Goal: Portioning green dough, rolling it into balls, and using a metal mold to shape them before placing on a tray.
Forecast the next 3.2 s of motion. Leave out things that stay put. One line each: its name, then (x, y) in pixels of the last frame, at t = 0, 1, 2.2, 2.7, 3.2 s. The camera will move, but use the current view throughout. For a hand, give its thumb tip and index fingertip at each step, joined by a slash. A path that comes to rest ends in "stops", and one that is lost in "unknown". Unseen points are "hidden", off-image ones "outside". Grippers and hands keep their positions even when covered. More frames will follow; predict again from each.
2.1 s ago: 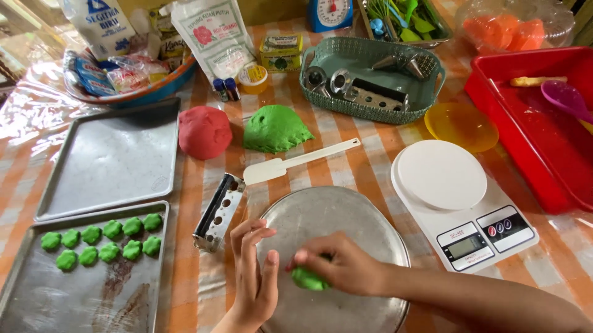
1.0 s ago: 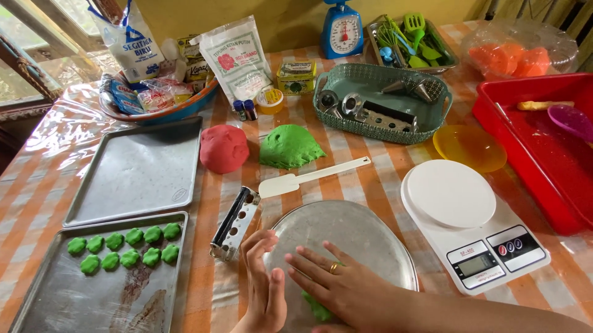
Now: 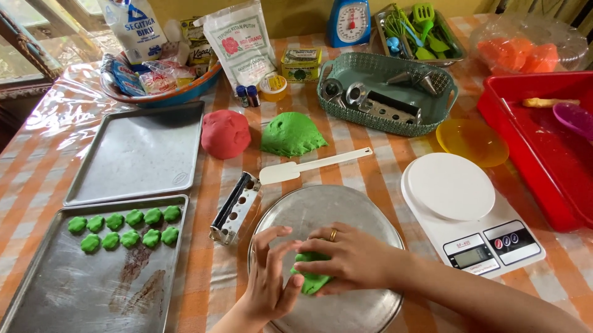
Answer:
small piece of green dough: (312, 272) (344, 256) hidden hidden (341, 225)
left hand: (296, 275)/(297, 245) (367, 272)/(338, 237) unknown
right hand: (315, 296)/(299, 267) (364, 255)/(343, 252) unknown

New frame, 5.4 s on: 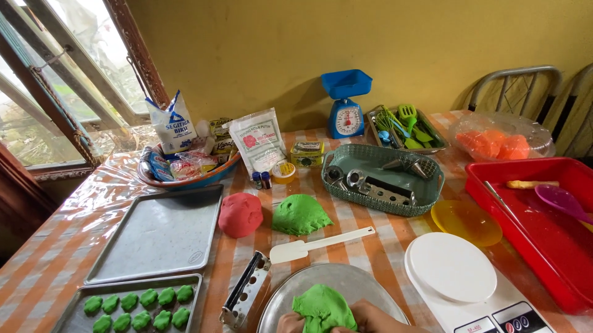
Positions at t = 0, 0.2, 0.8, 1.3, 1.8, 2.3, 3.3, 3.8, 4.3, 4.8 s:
small piece of green dough: (323, 309) (326, 306) (334, 304) (329, 305) (327, 309) (332, 303) (337, 313) (344, 324) outside (333, 325)
left hand: (319, 325)/outside (331, 327)/(325, 330) (344, 330)/(336, 322) (319, 308)/(323, 311) (321, 316)/(316, 305) (300, 297)/(307, 328) (325, 299)/(323, 288) (331, 305)/(334, 314) (332, 313)/outside (310, 301)/(322, 320)
right hand: (329, 325)/(321, 331) (331, 322)/outside (337, 311)/(352, 317) (328, 311)/(350, 319) (327, 315)/(345, 328) (345, 283)/(357, 308) (345, 292)/(336, 282) (337, 327)/(347, 305) (337, 304)/(349, 311) (328, 308)/(353, 325)

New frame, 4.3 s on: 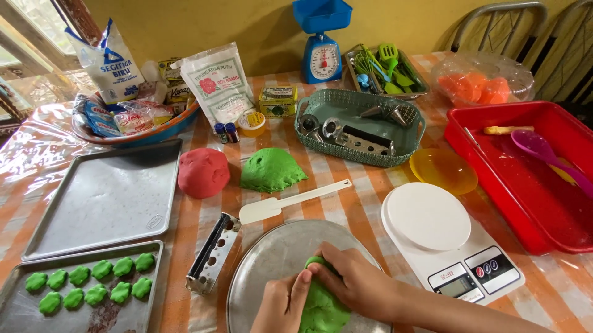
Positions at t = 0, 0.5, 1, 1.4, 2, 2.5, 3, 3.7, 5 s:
small piece of green dough: (322, 301) (309, 287) (301, 280) (307, 282) (309, 279) (310, 281) (308, 289) (311, 291) (304, 288)
left hand: (308, 273)/(305, 304) (284, 265)/(298, 280) (298, 267)/(295, 279) (287, 263)/(277, 290) (292, 261)/(284, 286) (286, 262)/(292, 271) (284, 292)/(282, 258) (327, 317)/(304, 250) outside/(306, 330)
right hand: (312, 267)/(325, 271) (304, 271)/(329, 284) (301, 283)/(317, 301) (316, 264)/(331, 284) (314, 252)/(335, 272) (309, 252)/(324, 270) (336, 255)/(330, 214) (341, 308)/(318, 253) (323, 320)/(315, 307)

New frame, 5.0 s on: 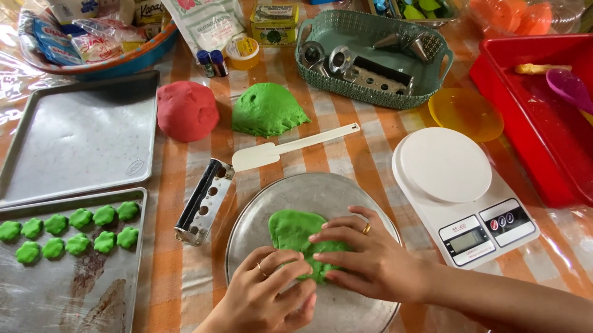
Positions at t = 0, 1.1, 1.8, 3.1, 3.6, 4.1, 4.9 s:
left hand: (314, 291)/(308, 286) (301, 273)/(305, 253) (320, 288)/(307, 268) (319, 271)/(316, 266) (317, 291)/(325, 285) (317, 276)/(322, 277) (313, 272)/(310, 231)
right hand: (325, 274)/(317, 262) (330, 274)/(331, 269) (330, 273)/(331, 266) (331, 266)/(327, 258) (330, 266)/(332, 264) (328, 263)/(332, 261) (337, 270)/(332, 246)

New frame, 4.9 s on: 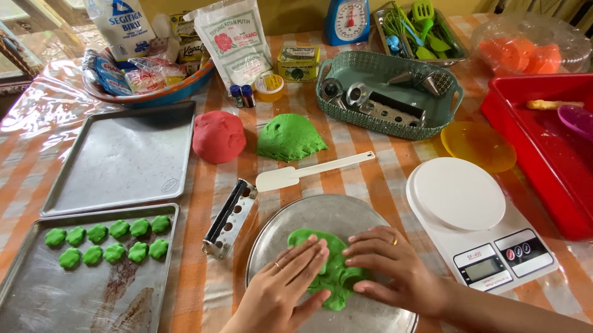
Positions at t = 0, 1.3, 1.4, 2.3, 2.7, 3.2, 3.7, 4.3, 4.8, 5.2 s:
small piece of green dough: (329, 266) (326, 262) (326, 264) (330, 266) (326, 266) (327, 266) (330, 264) (329, 264) (329, 263) (323, 251)
left hand: (329, 289)/(327, 249) (322, 282)/(329, 261) (324, 285)/(330, 265) (323, 285)/(314, 235) (319, 289)/(304, 232) (325, 288)/(309, 231) (329, 293)/(314, 232) outside/(328, 249) (348, 310)/(328, 251) (342, 292)/(324, 293)
right hand: (352, 290)/(348, 266) (347, 321)/(332, 250) (342, 316)/(338, 245) (343, 267)/(324, 230) (342, 300)/(313, 243) (338, 296)/(318, 237) (342, 287)/(324, 227) (343, 286)/(324, 228) (346, 288)/(335, 239) (344, 291)/(339, 266)

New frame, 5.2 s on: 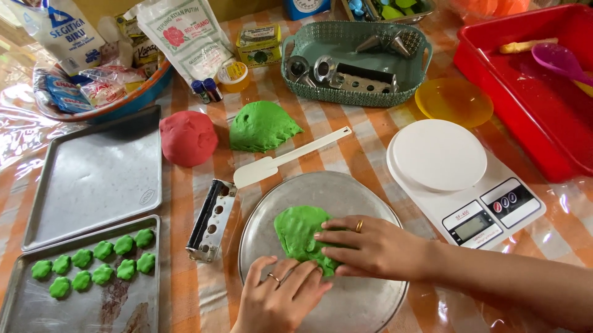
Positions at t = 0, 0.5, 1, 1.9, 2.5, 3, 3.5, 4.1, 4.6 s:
small piece of green dough: (309, 239) (304, 225) (303, 217) (298, 236) (291, 231) (256, 221) (328, 279) (332, 281) (324, 242)
round metal plate: (323, 254) (323, 254) (323, 254) (333, 278) (336, 276) (333, 278) (336, 280) (328, 275) (319, 248)
left hand: (331, 276)/(314, 280) (311, 257)/(305, 252) (304, 250)/(306, 247) (268, 238)/(268, 224) (320, 275)/(294, 219) (219, 225)/(236, 237) (298, 262)/(304, 247) (289, 259)/(294, 239) (330, 293)/(314, 246)
right hand: (335, 274)/(327, 251) (327, 254)/(320, 236) (330, 244)/(318, 227) (349, 261)/(321, 224) (334, 248)/(320, 204) (335, 240)/(320, 206) (346, 274)/(322, 248) (345, 266)/(332, 233) (348, 293)/(311, 225)

